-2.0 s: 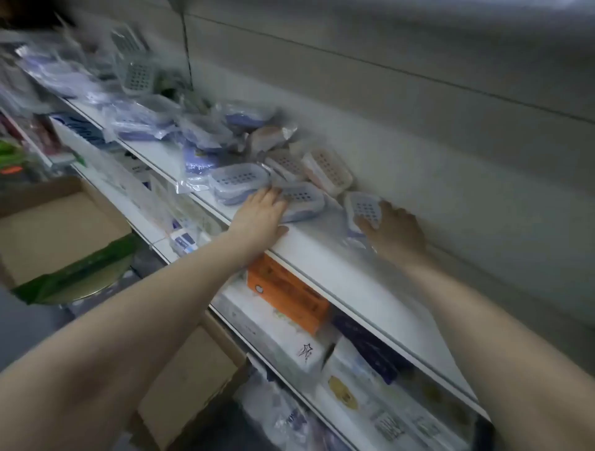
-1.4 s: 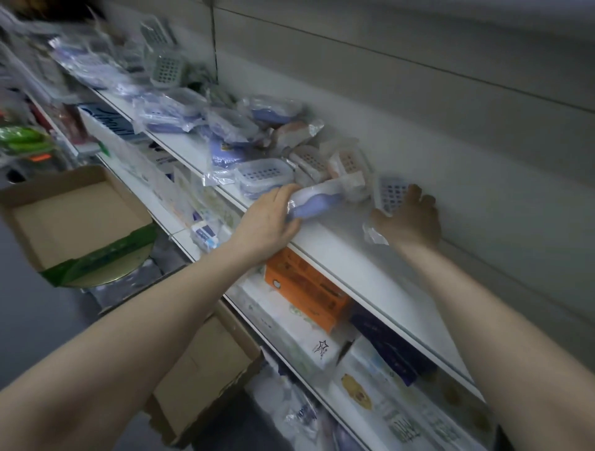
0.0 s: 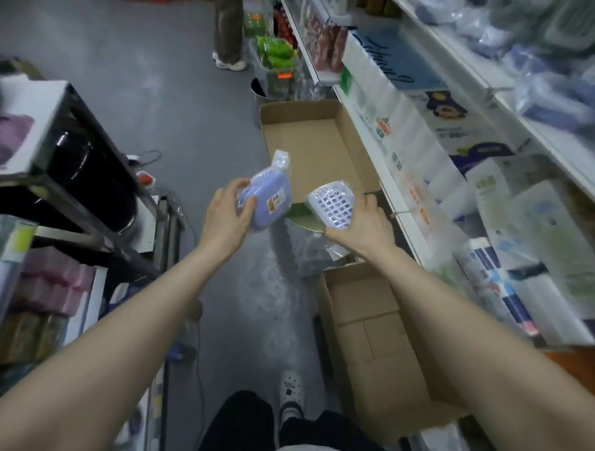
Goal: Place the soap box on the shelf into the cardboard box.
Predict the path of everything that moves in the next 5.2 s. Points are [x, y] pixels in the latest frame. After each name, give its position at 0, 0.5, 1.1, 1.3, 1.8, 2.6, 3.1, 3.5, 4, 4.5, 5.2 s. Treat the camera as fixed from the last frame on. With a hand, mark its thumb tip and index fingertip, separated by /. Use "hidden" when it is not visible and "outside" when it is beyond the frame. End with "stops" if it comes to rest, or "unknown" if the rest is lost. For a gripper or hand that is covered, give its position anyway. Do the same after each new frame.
purple soap box: [266, 197] [235, 128] [254, 72] [263, 64] [298, 90] [321, 139] [324, 145] [328, 127] stops
purple soap box: [333, 205] [288, 139] [295, 93] [300, 87] [320, 120] [330, 162] [330, 172] [331, 148] stops
left hand: [253, 197]/[247, 183] [216, 109]/[215, 102] [242, 43]/[242, 41] [253, 34]/[254, 33] [294, 56]/[296, 59] [321, 109]/[321, 113] [321, 118]/[327, 119] [326, 99]/[333, 101] [352, 25]/[364, 25] outside outside
right hand: [326, 231]/[355, 200] [269, 138]/[296, 119] [279, 80]/[300, 69] [284, 70]/[305, 61] [302, 90]/[324, 96] [326, 131]/[332, 143] [347, 146]/[337, 162] [342, 120]/[351, 128] [361, 43]/[378, 36] outside [417, 3]/outside

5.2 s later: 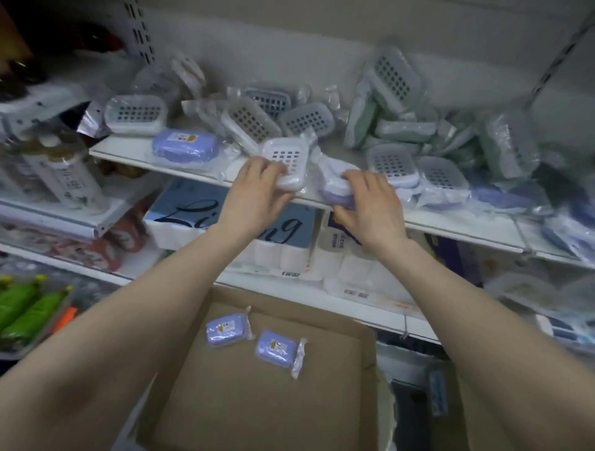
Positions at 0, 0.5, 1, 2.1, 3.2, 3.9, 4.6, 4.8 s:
grey soap box: [284, 162] [230, 293] [220, 376] stops
purple soap box: [338, 180] [284, 296] [272, 354] [266, 355] stops
purple soap box: [393, 165] [393, 165] [393, 165] [393, 165] [393, 165] [346, 170] [200, 320] [199, 353]
purple soap box: [443, 179] [443, 179] [443, 179] [443, 179] [443, 179] [411, 180] [266, 341] [268, 348]
left hand: [291, 194]/[279, 173] [208, 288]/[203, 285] [214, 354]/[209, 361] [239, 308]/[237, 296] [401, 189]/[399, 157] [342, 196]/[324, 140] [183, 322]/[176, 310] [192, 356]/[182, 339]
right hand: [337, 204]/[347, 179] [288, 309]/[302, 282] [282, 346]/[294, 336] [301, 316]/[305, 299] [430, 205]/[450, 167] [406, 187]/[421, 154] [258, 320]/[283, 293] [265, 348]/[285, 328]

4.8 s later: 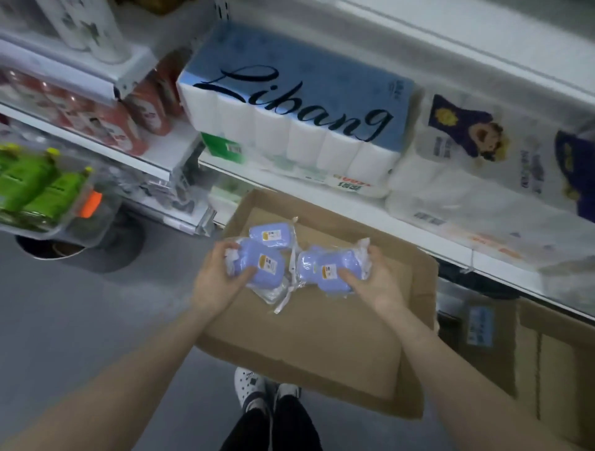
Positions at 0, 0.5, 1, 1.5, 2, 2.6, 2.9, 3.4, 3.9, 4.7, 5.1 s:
purple soap box: [258, 264] [277, 250] [262, 280] stops
purple soap box: [339, 270] [316, 235] [303, 251] [306, 256] stops
purple soap box: outside outside outside outside outside outside outside outside [268, 112] [258, 276] [268, 261]
grey soap box: outside outside outside outside outside outside outside outside [360, 122] [294, 324] [305, 332]
left hand: [256, 269]/[239, 247] [270, 252]/[257, 232] [251, 279]/[245, 259] [258, 259]/[255, 237] [273, 181]/[274, 150] outside outside outside [275, 147]/[238, 80] [255, 292]/[249, 257] [261, 275]/[263, 242]
right hand: [339, 270]/[361, 250] [323, 236]/[338, 223] [313, 238]/[323, 239] [325, 243]/[336, 229] [354, 189]/[360, 162] outside outside outside [367, 149]/[387, 100] [309, 313]/[303, 306] [314, 275]/[306, 254]

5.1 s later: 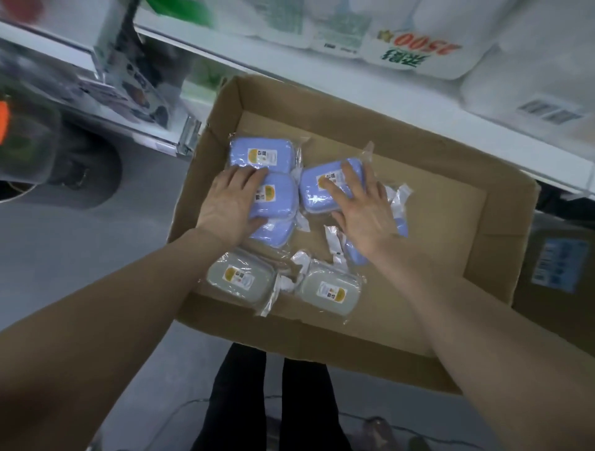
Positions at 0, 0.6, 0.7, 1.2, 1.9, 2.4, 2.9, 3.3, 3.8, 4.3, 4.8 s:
purple soap box: [331, 185] [335, 170] stops
purple soap box: [272, 195] [276, 174] [266, 173] [266, 173] [266, 173] [266, 173] [266, 173] [266, 173] [266, 173] hidden hidden
grey soap box: hidden hidden hidden hidden hidden hidden hidden hidden hidden [255, 163] [282, 171]
grey soap box: hidden hidden hidden hidden hidden hidden hidden hidden hidden [383, 160] [358, 164]
left hand: [262, 219]/[260, 168] [267, 180]/[263, 125] [266, 173]/[260, 114] unknown
right hand: [340, 215]/[328, 184] [353, 174]/[355, 137] [362, 165]/[368, 122] unknown

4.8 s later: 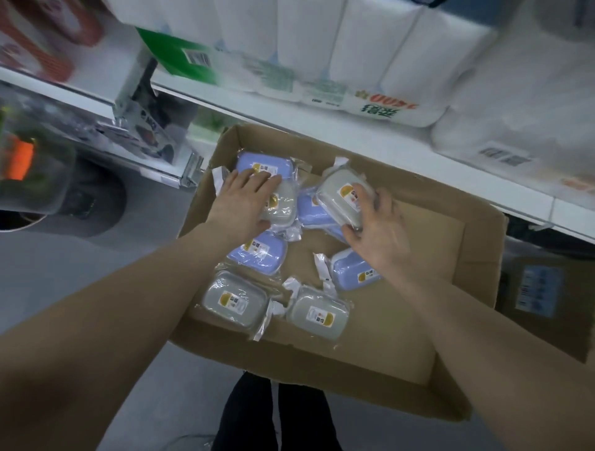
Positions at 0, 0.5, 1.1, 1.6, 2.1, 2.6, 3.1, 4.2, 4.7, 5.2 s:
grey soap box: [276, 204] [273, 198] [257, 191] stops
grey soap box: hidden hidden hidden hidden hidden hidden hidden [279, 203] [315, 273] [316, 262]
pink soap box: hidden hidden hidden hidden hidden hidden hidden [429, 207] [418, 275] [413, 277]
left hand: [269, 220]/[276, 173] [268, 202]/[273, 145] unknown
right hand: [346, 226]/[359, 185] [358, 207]/[367, 168] unknown

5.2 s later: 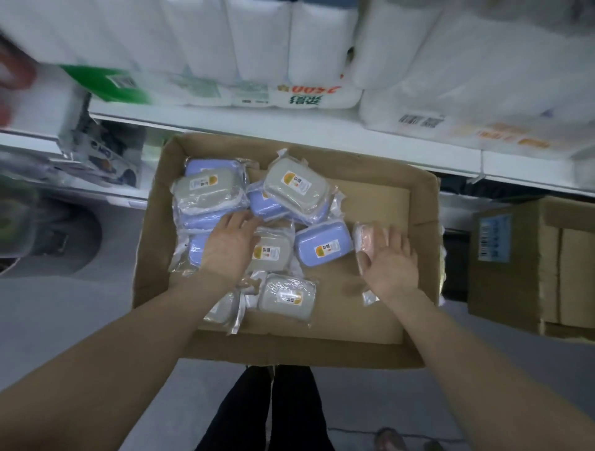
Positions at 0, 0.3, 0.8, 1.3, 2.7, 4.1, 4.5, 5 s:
green soap box: hidden hidden hidden hidden hidden [279, 231] [275, 227] [275, 260]
green soap box: hidden hidden hidden hidden hidden [350, 209] [358, 216] [397, 223]
left hand: [250, 242]/[255, 224] [247, 203]/[249, 180] unknown
right hand: [363, 251]/[381, 223] [383, 228]/[403, 185] unknown

